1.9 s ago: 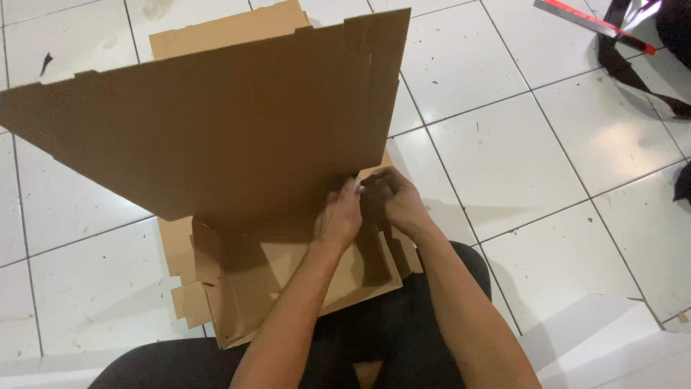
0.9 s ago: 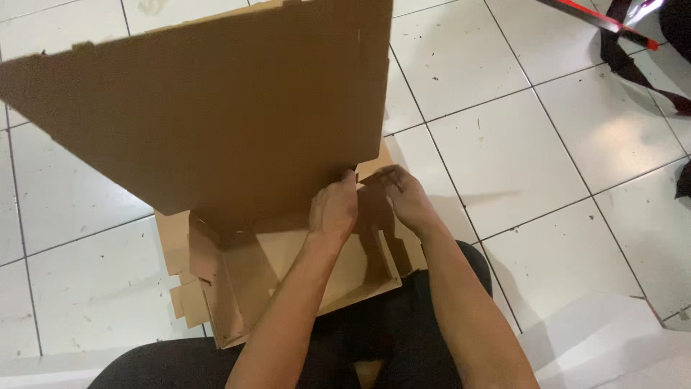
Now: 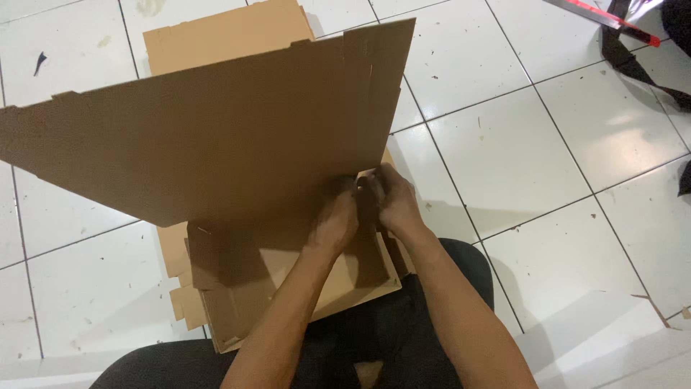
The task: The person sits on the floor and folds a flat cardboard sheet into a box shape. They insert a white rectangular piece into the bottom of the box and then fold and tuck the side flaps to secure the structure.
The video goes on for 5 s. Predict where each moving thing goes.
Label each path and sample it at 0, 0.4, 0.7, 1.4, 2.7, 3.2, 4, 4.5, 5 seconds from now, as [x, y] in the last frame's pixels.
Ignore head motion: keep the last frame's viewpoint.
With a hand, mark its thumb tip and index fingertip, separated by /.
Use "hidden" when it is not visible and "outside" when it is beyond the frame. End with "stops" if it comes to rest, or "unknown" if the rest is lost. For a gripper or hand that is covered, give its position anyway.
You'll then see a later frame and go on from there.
brown and white cardboard box with hinged lid: [273, 205] [273, 208] [274, 209] [268, 207] [256, 177] [259, 184] [266, 209] [263, 207] [271, 202]
left hand: [348, 205]/[345, 198] [349, 198]/[349, 186] [353, 197]/[350, 180] [356, 207]/[354, 188] [362, 224]/[350, 220] [330, 224]/[336, 211] [199, 266]/[194, 242] [199, 259]/[196, 242] [205, 265]/[202, 247]
right hand: [368, 171]/[365, 179] [364, 172]/[361, 178] [361, 181]/[365, 183] [352, 178]/[349, 172] [373, 199]/[351, 198] [342, 230]/[342, 216] [385, 218]/[380, 182] [188, 280]/[202, 250] [221, 266]/[220, 248]

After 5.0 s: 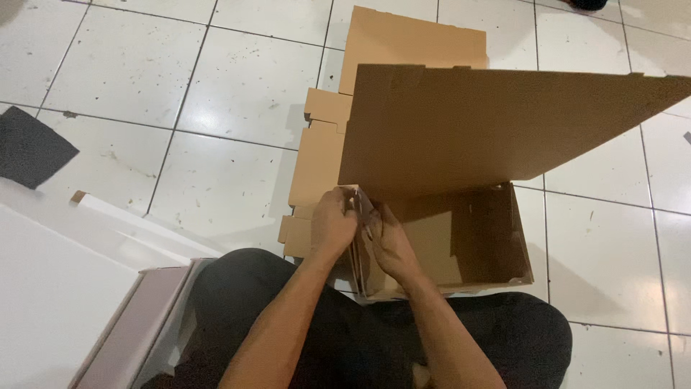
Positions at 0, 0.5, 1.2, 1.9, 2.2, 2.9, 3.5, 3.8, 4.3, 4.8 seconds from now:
left hand: [348, 210]/[345, 194] [338, 204]/[343, 199] [337, 201]/[342, 199] [339, 204]/[345, 198] [337, 204]/[345, 201] [337, 204]/[340, 198] [336, 200]/[338, 199] [341, 203]/[343, 200] stops
right hand: [374, 217]/[368, 202] [373, 218]/[368, 205] [374, 213]/[364, 208] [372, 216]/[366, 208] [354, 231]/[356, 215] [367, 222]/[364, 214] [370, 226]/[367, 211] [364, 226]/[362, 207] [376, 221]/[366, 205] [371, 230]/[367, 213]

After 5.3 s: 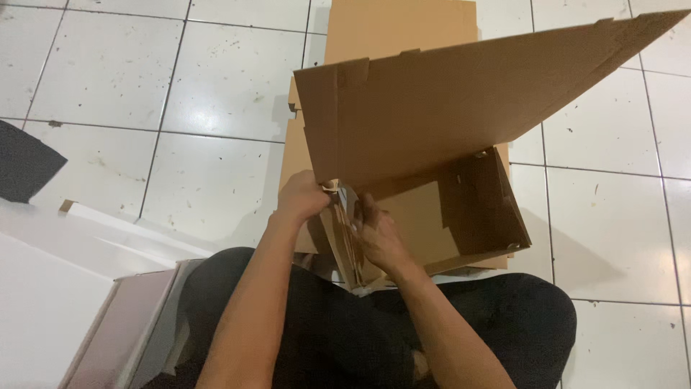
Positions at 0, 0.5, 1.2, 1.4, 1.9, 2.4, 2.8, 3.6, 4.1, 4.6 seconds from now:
right hand: [357, 215]/[354, 202] [361, 214]/[358, 213] [358, 222]/[354, 209] [355, 215]/[355, 211] [354, 222]/[353, 208] [350, 217]/[349, 202] [350, 211]/[346, 192] [346, 205]/[341, 188] [338, 213]/[332, 185] [335, 209]/[337, 190]

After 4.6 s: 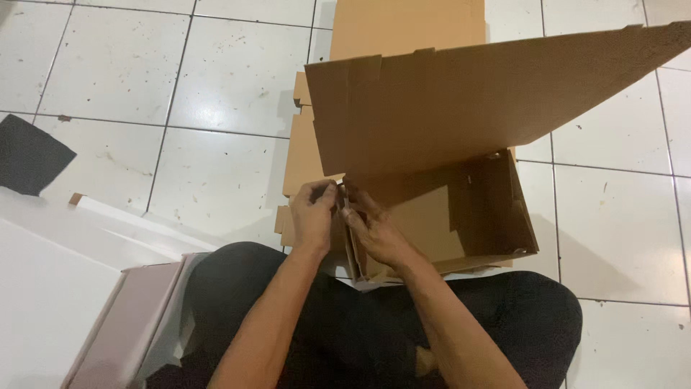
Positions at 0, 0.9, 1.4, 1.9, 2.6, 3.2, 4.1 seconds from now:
brown and white cardboard box with hinged lid: [428, 166] [435, 172] [435, 173] [438, 175] [439, 180] [445, 175] [442, 175]
left hand: [334, 184]/[331, 182] [345, 181]/[345, 181] [345, 180]/[340, 183] [356, 178]/[349, 185] [346, 186]/[348, 186] [356, 191]/[348, 172] [360, 198]/[349, 177]
right hand: [339, 204]/[341, 185] [341, 204]/[358, 183] [345, 209]/[347, 196] [353, 213]/[355, 200] [365, 203]/[366, 217] [368, 183]/[370, 191] [509, 200]/[532, 187]

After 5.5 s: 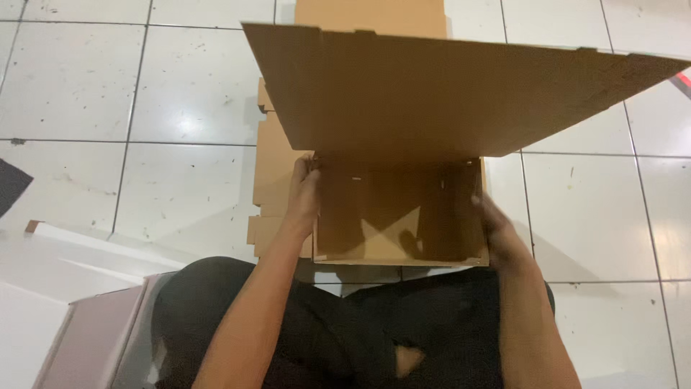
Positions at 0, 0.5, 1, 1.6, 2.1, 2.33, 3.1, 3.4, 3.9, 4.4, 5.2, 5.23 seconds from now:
brown and white cardboard box with hinged lid: [401, 160] [395, 159] [390, 150] [390, 145] [391, 148] [393, 161] [397, 157] [394, 160] [392, 158] [396, 161] [390, 161] [390, 162]
left hand: [319, 170]/[317, 157] [336, 196]/[311, 177] [326, 185]/[307, 167] [328, 186]/[310, 164] [321, 202]/[308, 167] [318, 212]/[306, 170] [320, 197]/[309, 166] [315, 209]/[302, 171] [320, 181]/[276, 158] [302, 147]/[287, 152] [291, 153]/[290, 154] [292, 149]/[292, 149]
right hand: [467, 191]/[469, 177] [472, 203]/[467, 194] [466, 204]/[476, 190] [330, 251]/[335, 255] [330, 258]/[330, 257] [423, 211]/[429, 204] [453, 214]/[454, 195] [462, 222]/[466, 207] [455, 218]/[462, 200] [513, 139]/[517, 141] [509, 157]/[516, 154] [510, 156]/[516, 152]

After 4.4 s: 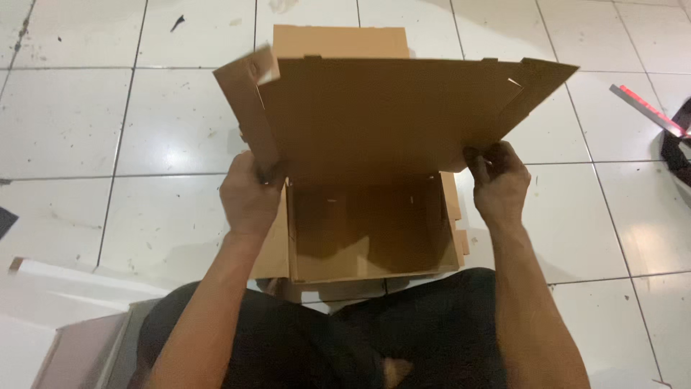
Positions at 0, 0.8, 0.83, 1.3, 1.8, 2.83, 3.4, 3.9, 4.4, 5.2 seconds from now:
brown and white cardboard box with hinged lid: [369, 175] [363, 175] [363, 176] [363, 174] [368, 172] [368, 218] [376, 242] [372, 251] [368, 252] [363, 217]
left hand: [282, 167]/[268, 172] [271, 173]/[271, 173] [273, 169]/[272, 169] [271, 150]/[269, 158] [265, 155]/[268, 156] [286, 209]/[284, 189] [290, 243]/[288, 208] [288, 238]/[288, 215] [295, 237]/[279, 216] [318, 175]/[286, 148]
right hand: [471, 150]/[476, 152] [470, 166]/[476, 163] [471, 165]/[476, 162] [467, 165]/[471, 164] [467, 161]/[468, 160] [459, 190]/[462, 182] [451, 225]/[455, 195] [462, 234]/[450, 210] [447, 230]/[450, 222] [426, 190]/[439, 178]

